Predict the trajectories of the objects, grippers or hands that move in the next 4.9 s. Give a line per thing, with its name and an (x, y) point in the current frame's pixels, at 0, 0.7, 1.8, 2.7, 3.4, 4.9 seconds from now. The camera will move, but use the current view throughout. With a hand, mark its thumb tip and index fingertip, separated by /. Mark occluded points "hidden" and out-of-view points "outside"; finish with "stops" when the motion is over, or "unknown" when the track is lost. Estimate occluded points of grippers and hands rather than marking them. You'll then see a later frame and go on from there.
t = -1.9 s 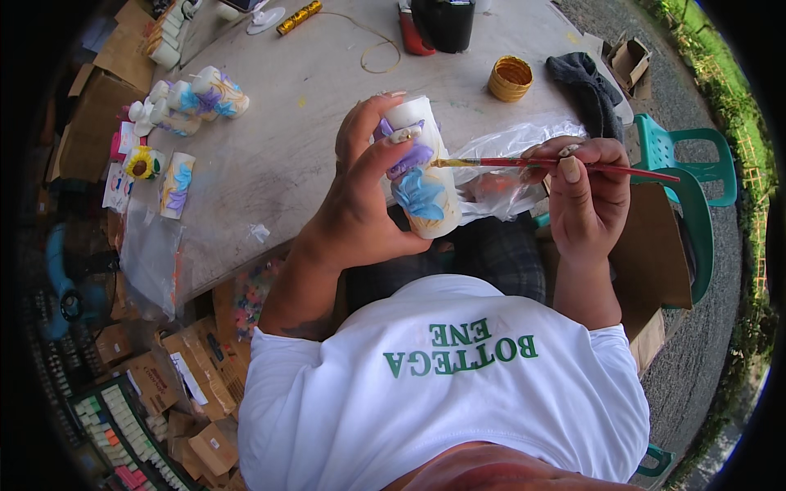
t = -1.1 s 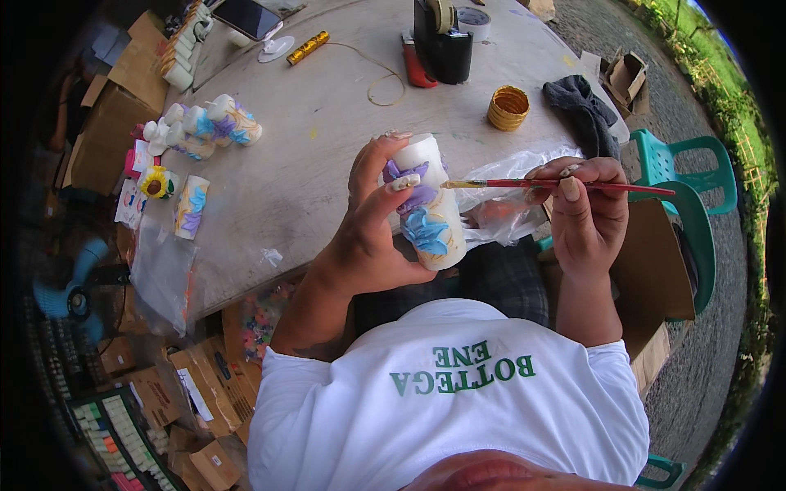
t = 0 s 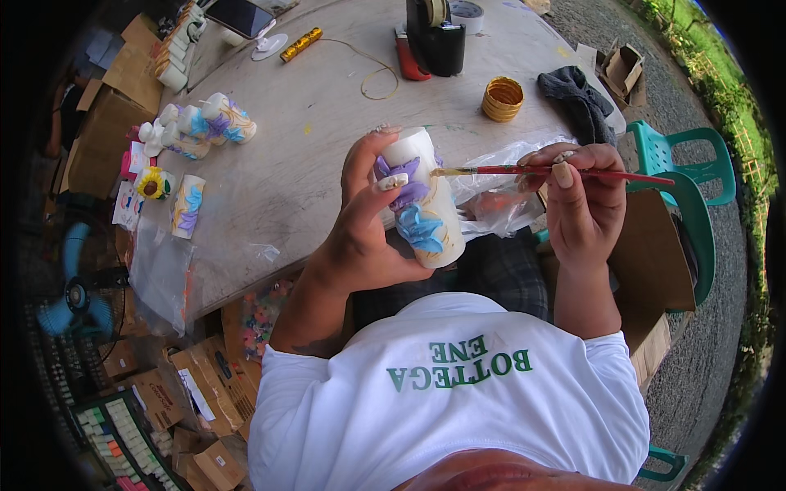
white candle with purple and blue flowers: (421, 196) (424, 205) (419, 210) hidden (416, 206) (391, 170)
thin red paintbrush: (553, 171) (552, 159) (558, 168) (546, 163) (545, 179) (551, 79)
left hand: (433, 241)/(400, 181) (441, 252)/(404, 194) (444, 268)/(369, 181) unknown
right hand: (561, 171)/(570, 159) (564, 159)/(573, 146) (567, 168)/(577, 154) (558, 169)/(574, 158) (557, 179)/(575, 173) (530, 87)/(537, 83)

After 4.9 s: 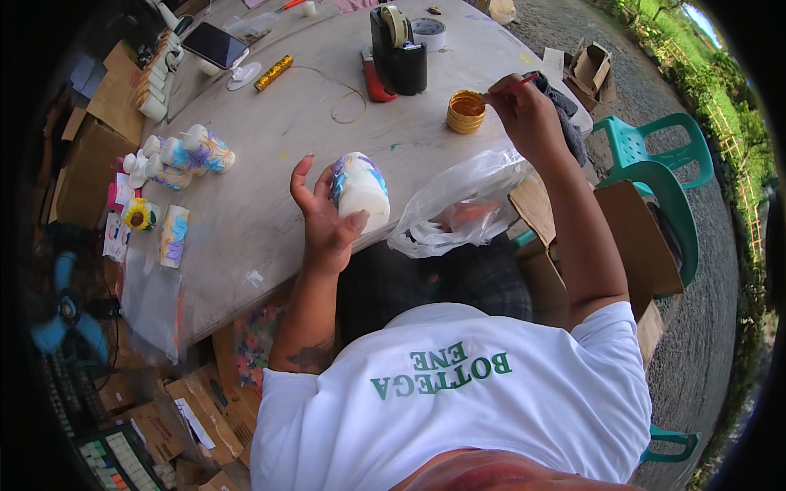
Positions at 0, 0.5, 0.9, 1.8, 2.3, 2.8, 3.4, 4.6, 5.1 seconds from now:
white candle with purple and blue flowers: (361, 191) (372, 203) (384, 211) (399, 236) (397, 231) (392, 235) (389, 237) (380, 229) (383, 224)
thin red paintbrush: (510, 87) (491, 92) (545, 112) (511, 157) (513, 170) (510, 153) (509, 148) (519, 154) (516, 191)
left hand: (362, 215)/(311, 157) (322, 221)/(356, 158) (397, 274)/(314, 150) (425, 273)/(351, 212) (425, 269)/(349, 211) (426, 274)/(332, 218) (430, 274)/(319, 225) (423, 262)/(314, 217) (419, 263)/(327, 207)
right hand: (490, 98)/(496, 92) (474, 101)/(482, 99) (549, 108)/(552, 107) (526, 152)/(533, 142) (522, 167)/(534, 155) (530, 149)/(538, 137) (533, 145)/(537, 132) (545, 151)/(555, 137) (516, 193)/(541, 177)

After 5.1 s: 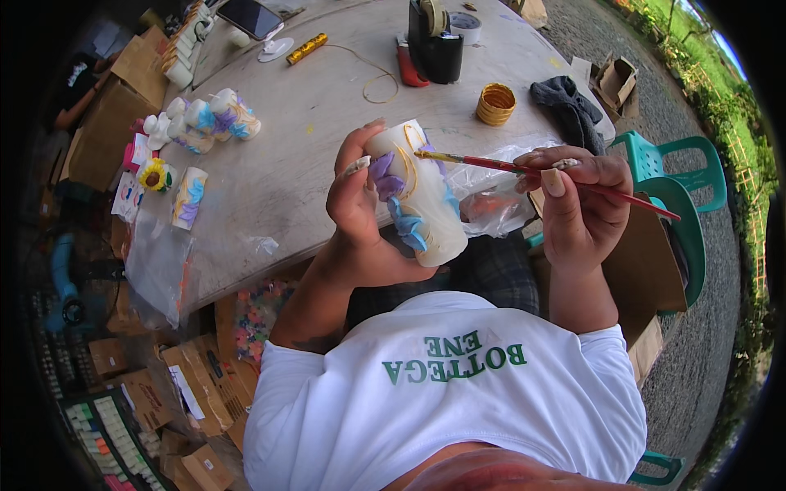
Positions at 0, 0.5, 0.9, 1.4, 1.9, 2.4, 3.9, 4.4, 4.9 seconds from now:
white candle with purple and blue flowers: (416, 193) (413, 188) (412, 184) (414, 188) (408, 184) (410, 177) (394, 168) stops
thin red paintbrush: (548, 176) (543, 183) (542, 191) (542, 175) (543, 184) (546, 210) (532, 225) (549, 195) (519, 165)
left hand: (443, 240)/(370, 163) (444, 234)/(356, 153) (448, 240)/(345, 140) (449, 233)/(353, 147) (445, 234)/(349, 143) (437, 224)/(362, 133) (433, 212)/(340, 119) (428, 217)/(325, 122) (428, 205)/(341, 135)
right hand: (549, 176)/(572, 165) (543, 186)/(568, 175) (544, 195)/(570, 185) (543, 179)/(570, 171) (547, 184)/(569, 174) (531, 213)/(563, 202) (507, 223)/(542, 221) (552, 194)/(579, 187) (541, 161)/(551, 156)

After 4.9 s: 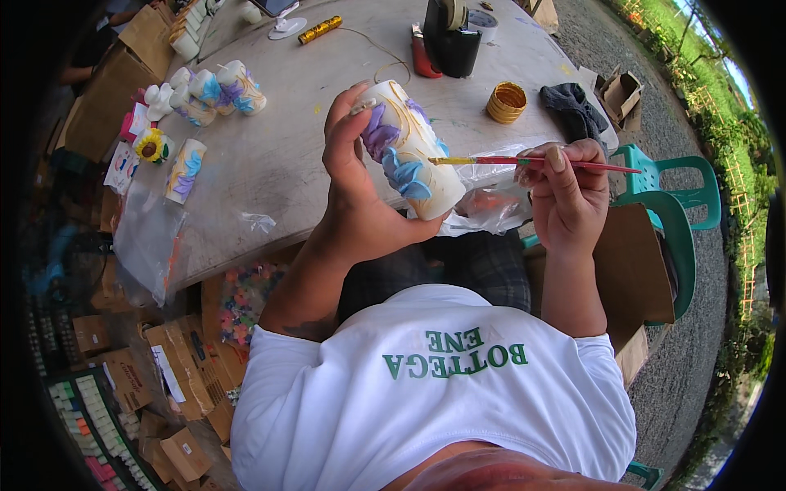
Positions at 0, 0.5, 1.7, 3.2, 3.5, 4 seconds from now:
left hand: (438, 193)/(365, 109) (439, 190)/(364, 109) (441, 193)/(358, 109) (445, 187)/(344, 111) (443, 193)/(333, 107) (438, 200)/(317, 101)

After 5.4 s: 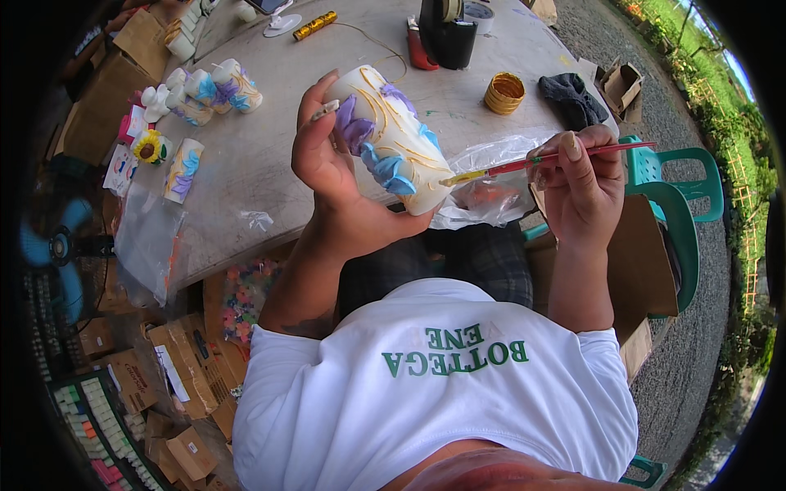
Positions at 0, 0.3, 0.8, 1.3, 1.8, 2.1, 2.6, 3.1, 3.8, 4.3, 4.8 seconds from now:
white candle with purple and blue flowers: (391, 140) (389, 140) (387, 141) (383, 139) (388, 140) (395, 142) (409, 157) (423, 177) (420, 172) (415, 165) (414, 161)
thin red paintbrush: (548, 158) (548, 159) (548, 157) (551, 146) (543, 97) (542, 96) (562, 138) (550, 167) (556, 188) (552, 187) (535, 170)
left hand: (433, 181)/(338, 113) (434, 179)/(334, 114) (434, 180)/(328, 117) (432, 190)/(310, 107) (398, 182)/(329, 103) (388, 181)/(355, 98) (383, 211)/(371, 85) (421, 252)/(388, 110) (420, 246)/(378, 105) (417, 242)/(360, 95) (414, 237)/(359, 85)
right hand: (570, 147)/(575, 142) (572, 147)/(577, 143) (570, 145)/(576, 141) (580, 131)/(580, 131) (529, 96)/(530, 92) (528, 96)/(527, 92) (594, 136)/(592, 128) (560, 162)/(570, 157) (563, 186)/(577, 174) (565, 184)/(576, 174) (557, 167)/(565, 158)

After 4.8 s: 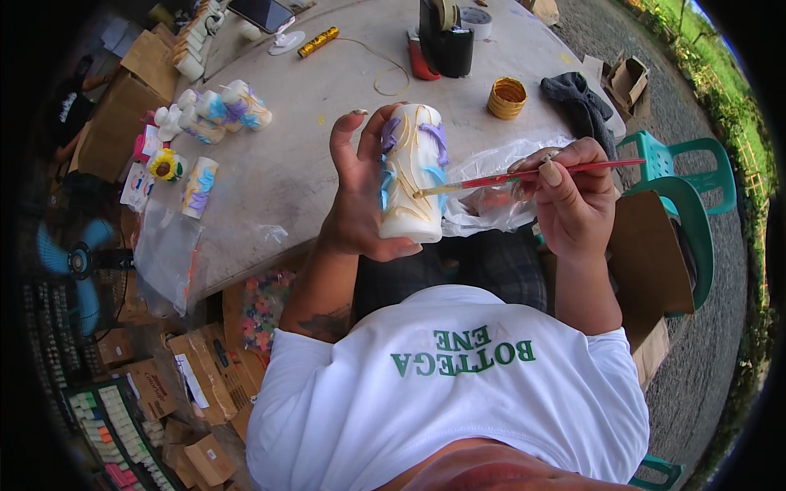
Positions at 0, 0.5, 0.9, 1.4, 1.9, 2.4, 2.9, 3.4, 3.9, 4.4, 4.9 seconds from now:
white candle with purple and blue flowers: (413, 173) (410, 170) (408, 169) (402, 165) (408, 173) (367, 125) (459, 131) (423, 119) (382, 187) (392, 202) (405, 208)
thin red paintbrush: (531, 174) (539, 176) (544, 189) (539, 187) (555, 185) hidden hidden (731, 197) (519, 173) (530, 212) (522, 221)
left hand: (415, 246)/(357, 103) (417, 241)/(354, 101) (415, 242)/(354, 101) (402, 229)/(347, 103) (422, 250)/(342, 117) (351, 158)/(331, 83) (428, 160)/(425, 78) (358, 111)/(429, 96) (357, 237)/(345, 115) (427, 264)/(314, 154) (437, 267)/(337, 159)
right hand: (552, 170)/(561, 160) (560, 169)/(570, 162) (556, 182)/(569, 172) (564, 179)/(575, 170) (569, 189)/(588, 182) unknown

